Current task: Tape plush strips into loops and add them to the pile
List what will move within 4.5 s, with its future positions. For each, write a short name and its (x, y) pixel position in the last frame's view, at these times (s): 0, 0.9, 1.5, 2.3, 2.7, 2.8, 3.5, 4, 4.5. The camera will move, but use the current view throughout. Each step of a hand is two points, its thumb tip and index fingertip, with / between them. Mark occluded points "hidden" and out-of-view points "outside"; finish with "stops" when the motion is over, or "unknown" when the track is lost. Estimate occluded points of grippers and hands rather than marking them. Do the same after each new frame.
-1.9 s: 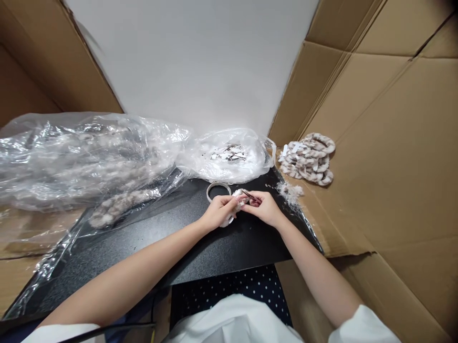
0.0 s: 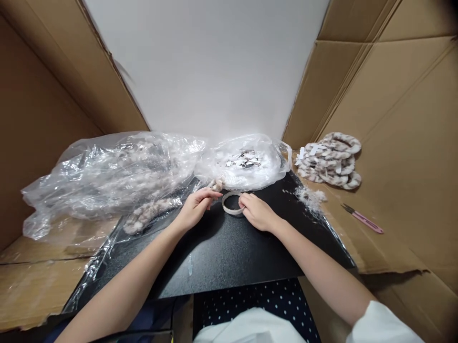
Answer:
thin roll of white tape: (233, 203) (232, 196) (227, 200) (228, 204) (231, 208) (231, 209) (226, 205) (229, 204) (222, 191)
beige and white plush loop with tag: (210, 191) (217, 190) (215, 195) (218, 198) (218, 200) (219, 201) (219, 201) (213, 200) (205, 194)
short piece of white tape: hidden hidden (235, 209) (243, 212) (240, 216) (238, 215) (232, 208) (245, 209) (260, 189)
left hand: (214, 199)/(223, 198) (231, 207)/(226, 212) (225, 206)/(220, 211) (228, 211)/(226, 215) (232, 216)/(226, 220) (232, 216)/(226, 222) (227, 206)/(218, 216) (226, 200)/(222, 211) (223, 202)/(226, 198)
right hand: (244, 207)/(240, 211) (240, 201)/(240, 207) (235, 213)/(241, 217) (250, 195)/(262, 203) (235, 218)/(242, 217) (239, 214)/(241, 217) (237, 209)/(236, 214) (250, 205)/(249, 212) (258, 189)/(254, 184)

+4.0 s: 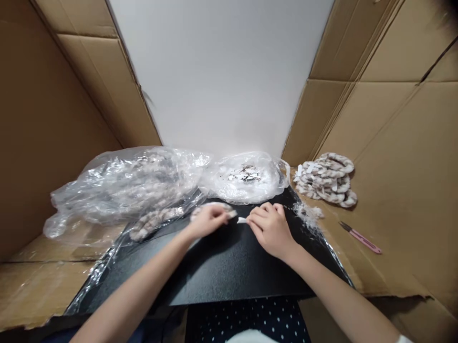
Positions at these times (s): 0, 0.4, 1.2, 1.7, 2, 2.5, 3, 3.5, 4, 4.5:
thin roll of white tape: (228, 214) (222, 202) (230, 218) (237, 210) stops
beige and white plush loop with tag: (213, 211) (206, 205) (213, 211) (212, 208) (220, 215) (228, 220) (229, 222) (229, 218) (233, 221) (236, 228)
short piece of white tape: (242, 220) (257, 202) (258, 209) (260, 210) (258, 214) (240, 219) (238, 222) (238, 222) (243, 225) hidden
left hand: (225, 211)/(221, 222) (222, 213)/(225, 210) (220, 218)/(224, 206) (215, 205)/(219, 207) (230, 217)/(230, 227) (238, 222)/(231, 219) (240, 223)/(234, 224) (240, 222)/(238, 223) (240, 224)/(239, 225) (245, 237)/(243, 243)
right hand: (246, 217)/(245, 223) (255, 202)/(252, 197) (256, 204)/(254, 203) (258, 203)/(255, 204) (254, 205)/(251, 208) (240, 220)/(240, 229) (237, 223)/(240, 232) (237, 223)/(237, 231) (240, 228)/(238, 204) (242, 224)/(239, 232)

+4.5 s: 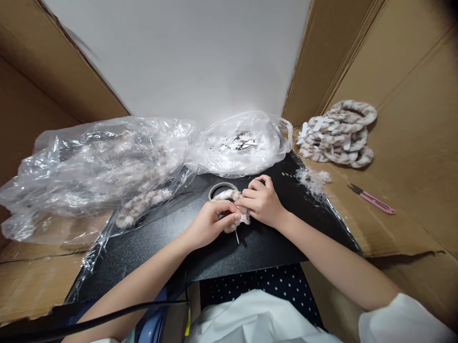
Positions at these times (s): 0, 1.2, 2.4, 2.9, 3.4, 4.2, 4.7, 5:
left hand: (242, 216)/(241, 221) (239, 216)/(244, 217) (238, 201)/(235, 203) (240, 203)/(234, 205) (234, 202)/(232, 199) (234, 209)/(240, 207) (240, 213)/(238, 214) (239, 211)/(238, 211)
right hand: (238, 201)/(237, 209) (239, 205)/(237, 204) (235, 202)/(234, 207) (237, 201)/(234, 208) (237, 206)/(235, 211) (233, 209)/(237, 201) (239, 206)/(234, 210) (239, 207)/(235, 212)

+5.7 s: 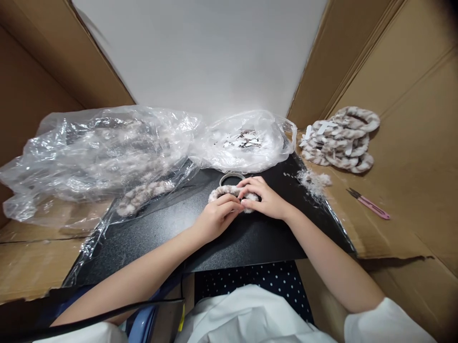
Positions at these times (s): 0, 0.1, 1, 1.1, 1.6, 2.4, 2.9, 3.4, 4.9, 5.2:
beige and white plush loop with tag: (233, 197) (233, 197) (232, 198) (232, 200) (232, 202) (266, 201) (258, 207) (369, 94) hidden hidden
left hand: (240, 210)/(244, 212) (240, 211)/(244, 213) (239, 203)/(234, 201) (239, 203)/(237, 198) (237, 199)/(237, 198) (225, 192)/(230, 191) (238, 197)/(233, 215) (236, 199)/(238, 202) (218, 193)/(220, 196) (229, 198)/(229, 202)
right hand: (240, 204)/(238, 202) (240, 203)/(241, 204) (236, 205)/(243, 210) (236, 206)/(242, 211) (239, 206)/(240, 210) (273, 173)/(279, 170) (272, 194)/(277, 191) (359, 109)/(354, 108) (237, 191)/(236, 182) (242, 183)/(239, 184)

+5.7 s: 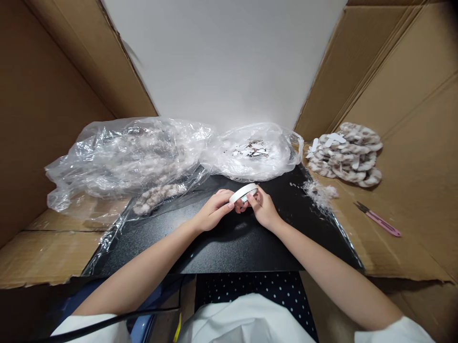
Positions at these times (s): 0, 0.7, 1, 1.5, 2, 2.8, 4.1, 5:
beige and white plush strip: (157, 196) (157, 196) (157, 196) (157, 196) (157, 196) (156, 180) (185, 202) (196, 213)
left hand: (235, 203)/(239, 211) (238, 204)/(238, 189) (240, 207)/(240, 198) (237, 202)/(240, 203) (193, 194)/(193, 180) (156, 171)/(161, 174) (126, 160)/(133, 166) (114, 165)/(107, 183)
right hand: (245, 194)/(245, 197) (254, 192)/(245, 187) (249, 201)/(248, 184) (239, 210)/(244, 188) (239, 206)/(241, 193) (230, 203)/(226, 199) (227, 218)/(226, 224) (252, 224)/(257, 232)

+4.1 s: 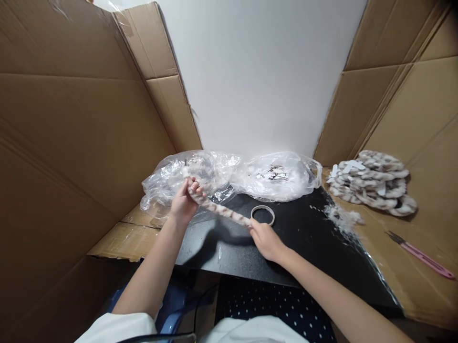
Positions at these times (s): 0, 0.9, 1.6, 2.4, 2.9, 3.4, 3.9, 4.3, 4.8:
beige and white plush strip: (220, 210) (227, 220) (223, 224) (248, 211) (250, 210) (243, 210) stops
left hand: (189, 178)/(193, 181) (181, 181)/(177, 192) (159, 190)/(153, 202) (250, 200)/(251, 199) (251, 202)/(249, 201) (251, 213)/(253, 213) (246, 209)/(247, 210) (255, 206)/(252, 208) (258, 208)/(253, 211)
right hand: (250, 229)/(249, 235) (272, 237)/(277, 247) (283, 244)/(287, 252) (257, 208)/(256, 204) (262, 207)/(262, 198) (275, 180)/(275, 178) (273, 188)/(272, 186) (265, 188)/(267, 190) (261, 200)/(267, 202)

